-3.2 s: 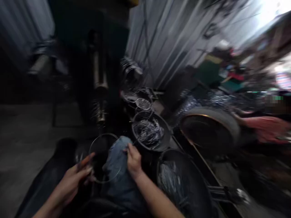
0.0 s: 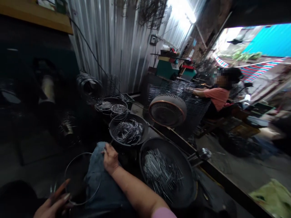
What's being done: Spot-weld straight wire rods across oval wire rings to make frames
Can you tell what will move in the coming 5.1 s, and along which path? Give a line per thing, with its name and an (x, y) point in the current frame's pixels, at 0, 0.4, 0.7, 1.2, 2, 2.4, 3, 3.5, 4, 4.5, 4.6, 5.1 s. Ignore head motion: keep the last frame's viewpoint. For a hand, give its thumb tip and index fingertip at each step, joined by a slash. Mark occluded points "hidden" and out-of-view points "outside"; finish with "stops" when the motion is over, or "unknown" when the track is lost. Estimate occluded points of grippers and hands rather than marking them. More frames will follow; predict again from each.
oval wire ring: (83, 179) (74, 164) (70, 160) (72, 155) (69, 143) (70, 144) (68, 144) (56, 160) (54, 160) (53, 153) (52, 153) (48, 154)
bunch of straight wire rods: hidden (74, 160) (58, 166) (57, 163) (54, 150) (55, 150) (52, 151) (55, 157) (55, 158) (55, 151) (55, 151) (44, 149)
bunch of curved wires: (54, 191) (42, 178) (36, 174) (36, 166) (38, 153) (39, 153) (36, 153) (9, 176) (8, 173) (5, 168) (5, 168) (3, 179)
left hand: (71, 194)/(67, 181) (58, 182)/(61, 170) (54, 180)/(58, 166) (51, 170)/(58, 157) (51, 157)/(58, 146) (51, 157)/(58, 146) (51, 157)/(58, 146) (30, 179)/(37, 165) (27, 177)/(36, 163) (27, 170)/(34, 157) (26, 170)/(34, 156) (26, 171)/(34, 162)
right hand: (107, 151)/(103, 145) (82, 178)/(76, 170) (67, 190)/(59, 179) (66, 181)/(60, 174) (62, 167)/(56, 163) (63, 167)/(56, 163) (59, 167)/(55, 163) (68, 175)/(60, 168) (68, 172)/(61, 167) (68, 162)/(60, 159) (69, 162)/(61, 158) (56, 163)/(48, 160)

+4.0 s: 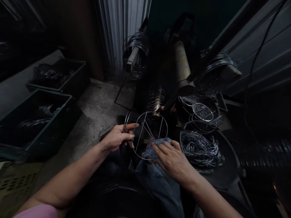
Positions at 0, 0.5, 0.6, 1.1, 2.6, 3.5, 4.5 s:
oval wire ring: (150, 136) (152, 129) (152, 129) (152, 129) (154, 134) (156, 136) (164, 132)
bunch of straight wire rods: (149, 132) (152, 126) (153, 126) (155, 125) (170, 120) (172, 127) (177, 124)
bunch of curved wires: (126, 122) (126, 117) (127, 117) (122, 122) (131, 114) (137, 113) (150, 107)
left hand: (134, 136)/(138, 126) (136, 131)/(140, 120) (136, 130)/(140, 120) (133, 128)/(137, 123) (143, 122)/(145, 118) (152, 122)/(150, 120) (162, 118)/(161, 117)
right hand: (155, 157)/(151, 145) (159, 149)/(153, 138) (159, 149)/(154, 138) (160, 152)/(154, 140) (163, 123)/(165, 130) (170, 131)/(168, 132) (178, 131)/(178, 131)

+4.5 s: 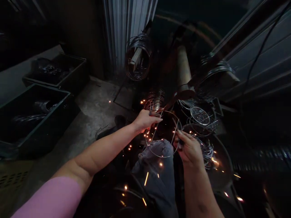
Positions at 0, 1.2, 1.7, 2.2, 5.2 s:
bunch of curved wires: (151, 108) (123, 135) (136, 108) hidden hidden
left hand: (162, 119)/(161, 118) (129, 135)/(134, 133) (145, 117)/(144, 109) unknown
right hand: (177, 133)/(177, 134) (163, 120)/(164, 123) (166, 124)/(166, 126) (166, 113)/(169, 113) unknown

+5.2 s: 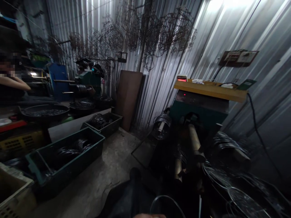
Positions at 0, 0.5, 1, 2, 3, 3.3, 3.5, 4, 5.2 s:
oval wire ring: hidden hidden outside (188, 211) (197, 196) (197, 196) (196, 197) (176, 198) (180, 188)
bunch of straight wire rods: hidden hidden hidden (180, 202) (182, 183) (183, 183) (182, 184) (186, 194) (189, 185)
bunch of curved wires: hidden hidden (157, 202) (163, 185) (169, 170) (170, 170) (168, 170) (151, 169) (156, 165)

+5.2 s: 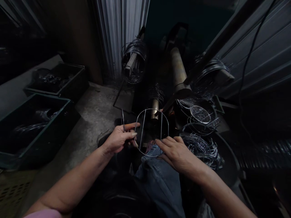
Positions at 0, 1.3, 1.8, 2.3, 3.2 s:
oval wire ring: (152, 133) (148, 151) (150, 146) (154, 134) (159, 139)
bunch of curved wires: (123, 121) (122, 128) (123, 122) (129, 113) (137, 112)
left hand: (137, 133)/(139, 125) (137, 138)/(139, 132) (141, 132)/(142, 128) (144, 120)/(145, 118) (156, 125)/(154, 123)
right hand: (160, 153)/(155, 141) (159, 138)/(161, 148) (160, 134)/(162, 141) (161, 121)/(165, 130) (168, 130)/(169, 134)

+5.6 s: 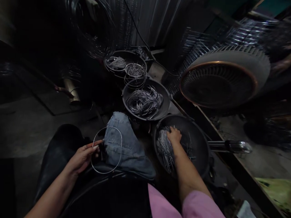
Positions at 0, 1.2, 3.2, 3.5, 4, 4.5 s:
oval wire ring: (107, 150) (101, 154) (107, 152) (105, 153) stops
bunch of curved wires: hidden (98, 157) (66, 151) (60, 156) stops
bunch of straight wire rods: hidden hidden (188, 154) (181, 159) (180, 154) hidden
left hand: (100, 148)/(102, 142) (79, 152)/(93, 147) (90, 163)/(94, 149) (88, 166)/(93, 150) (89, 167)/(94, 151) (87, 163)/(93, 151)
right hand: (168, 129)/(170, 127) (114, 130)/(112, 128) (187, 147)/(187, 147) (182, 151)/(181, 151) (181, 148)/(181, 148) unknown

